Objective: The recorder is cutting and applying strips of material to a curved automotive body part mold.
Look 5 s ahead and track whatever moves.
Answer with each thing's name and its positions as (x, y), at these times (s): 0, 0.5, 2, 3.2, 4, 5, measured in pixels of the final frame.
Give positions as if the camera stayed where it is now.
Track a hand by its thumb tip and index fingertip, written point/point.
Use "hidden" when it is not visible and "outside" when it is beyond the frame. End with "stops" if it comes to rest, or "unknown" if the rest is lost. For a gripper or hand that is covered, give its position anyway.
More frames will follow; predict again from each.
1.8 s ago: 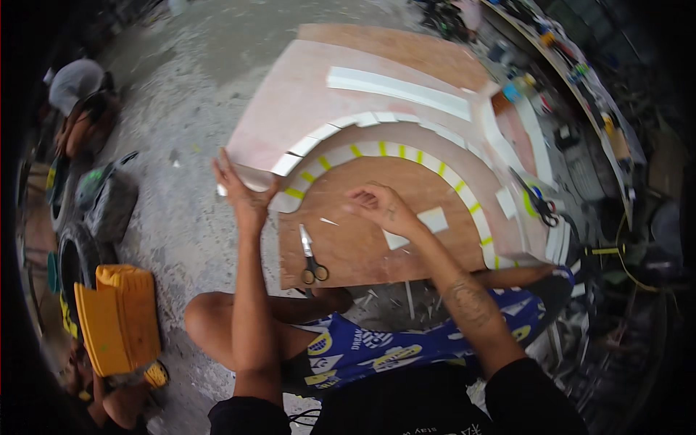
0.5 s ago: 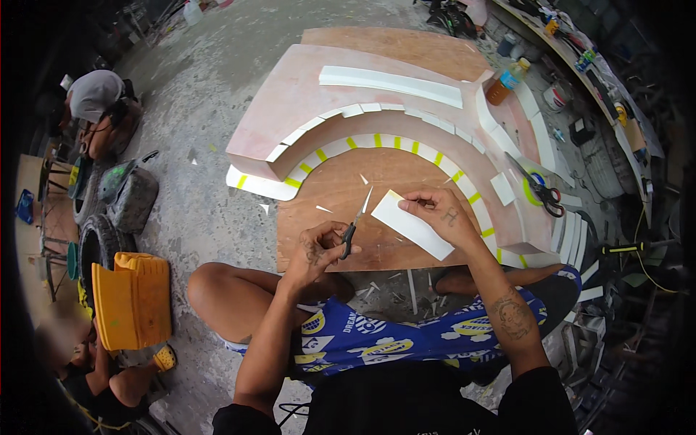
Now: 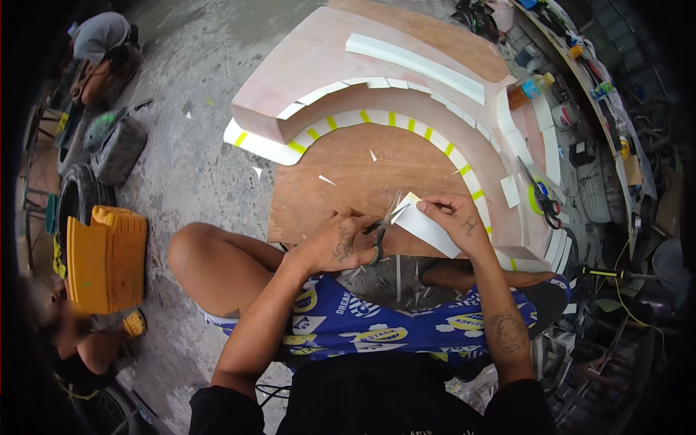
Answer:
white rectangular sheet: (426, 226) (424, 227) (420, 222) (432, 223) (429, 219) (414, 185)
left hand: (372, 254)/(373, 218) (371, 254)/(376, 221) (360, 251)/(369, 233) (363, 254)/(377, 237) (363, 256)/(379, 237) (361, 239)/(367, 221)
right hand: (422, 205)/(419, 200) (421, 204)/(419, 201) (419, 201)/(416, 198) (420, 206)/(408, 188) (419, 206)/(407, 191) (389, 192)/(403, 195)

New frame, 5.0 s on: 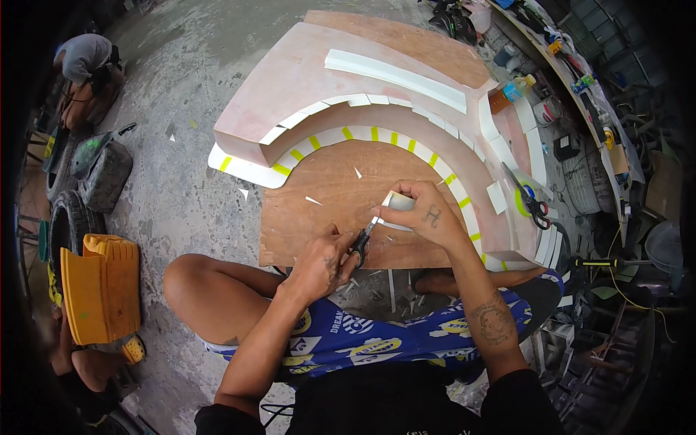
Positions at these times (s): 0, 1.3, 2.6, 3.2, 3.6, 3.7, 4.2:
small black and yellow scissors: (364, 236) (357, 245) (332, 222) (319, 215) (296, 224) (297, 224) (293, 228)
white rectangular sheet: (398, 210) (387, 223) (349, 212) stops
thin white strip: hidden (367, 226) (324, 204) (359, 210) (378, 205) (373, 218) (391, 263)
left hand: (351, 258)/(355, 239) (351, 262)/(347, 247) (329, 238)/(328, 233) (323, 228)/(306, 219) (298, 240)/(291, 233) (309, 234)/(303, 227) (379, 250)/(379, 251)
right hand: (375, 212)/(389, 212) (368, 211)/(360, 201) (331, 201)/(332, 197) (347, 215)/(347, 212) (366, 215)/(366, 208) (375, 227)/(373, 219) (399, 262)/(389, 255)

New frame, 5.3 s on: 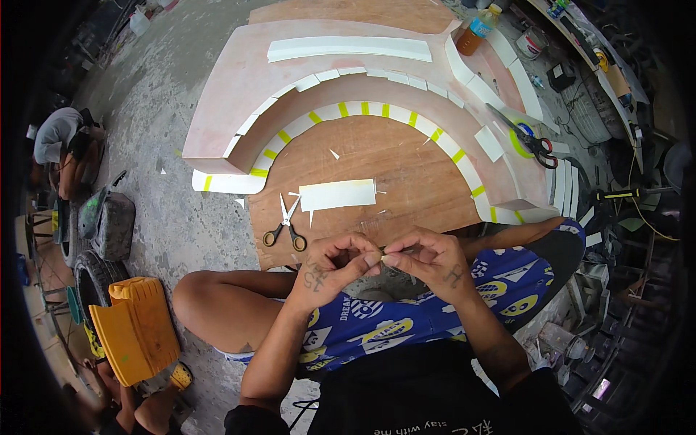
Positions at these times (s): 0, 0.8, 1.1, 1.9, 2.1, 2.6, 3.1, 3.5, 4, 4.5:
thin white strip: (382, 251) (377, 249) (363, 215) (267, 140) (263, 141) (264, 146) (262, 151) (259, 149) (256, 147) (254, 146)
left hand: (373, 256)/(376, 256) (359, 241)/(365, 250) (341, 227)/(339, 207) (266, 145)/(266, 141) (260, 149)/(262, 145) (258, 154)/(259, 153) (258, 156)/(262, 156) (258, 160)/(263, 160) stops
right hand: (392, 259)/(389, 248) (388, 250)/(385, 242) (378, 219)/(372, 212) (277, 138)/(281, 143) (273, 139)/(275, 145) (271, 142)/(272, 148) (270, 144)/(271, 151) unknown

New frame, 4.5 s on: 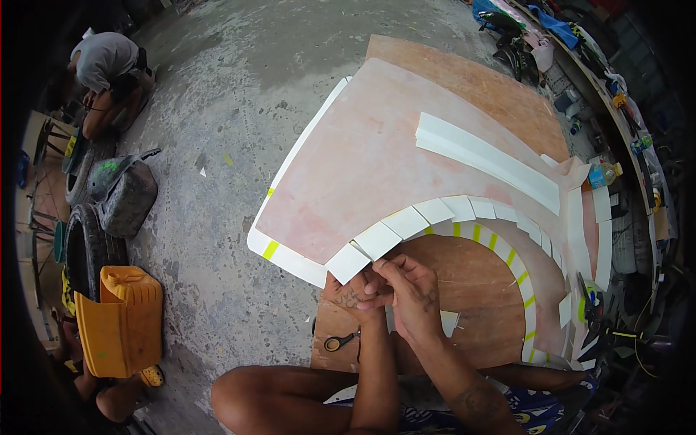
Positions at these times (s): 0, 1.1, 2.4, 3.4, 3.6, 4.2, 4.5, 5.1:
thin white strip: (362, 251) hidden hidden hidden (356, 287) (394, 284) (365, 257) (362, 253)
left hand: (350, 256)/(354, 258) (370, 271)/(366, 280) (342, 271)/(352, 269) (332, 261)/(329, 253) (364, 294)/(365, 278) (397, 302)/(394, 298) (374, 265)/(373, 267) (369, 265)/(366, 261)
right hand: (381, 259)/(380, 270) (378, 251)/(376, 256) (351, 259)/(340, 253) (343, 263)/(348, 253) (374, 281)/(371, 279) (445, 265)/(439, 246) (405, 253)/(383, 232) (395, 273)/(372, 255)

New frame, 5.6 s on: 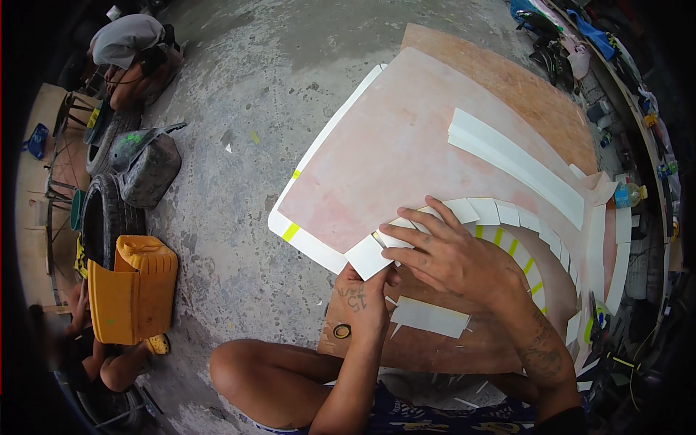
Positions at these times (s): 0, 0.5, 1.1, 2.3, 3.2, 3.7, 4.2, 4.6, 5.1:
thin white strip: (381, 241) (406, 268) (483, 318) (477, 304) (392, 242) (389, 244) stops
left hand: (387, 258)/(386, 254) (402, 261)/(401, 261) (475, 329)/(471, 325) (477, 318)/(470, 315) (397, 251)/(399, 255) (394, 255)/(396, 252) stops
right hand: (406, 277)/(393, 252) (431, 259)/(419, 240) (491, 326)/(492, 309) (488, 305)/(489, 289) (400, 209)/(386, 207) (383, 221)/(387, 209) (380, 225)/(385, 212) stops

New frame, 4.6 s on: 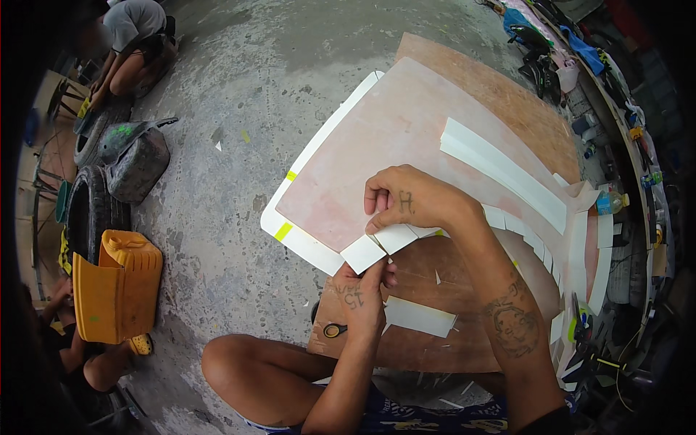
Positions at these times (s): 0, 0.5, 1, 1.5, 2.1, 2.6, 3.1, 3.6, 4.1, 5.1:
left hand: (381, 252)/(384, 251) (383, 252)/(384, 252) (382, 251)/(385, 251) (383, 250)/(386, 250) (387, 253)/(387, 250) (397, 255)/(391, 256) (406, 258)/(392, 263) (383, 265)/(384, 251) (374, 260)/(376, 247) (375, 258)/(374, 245)

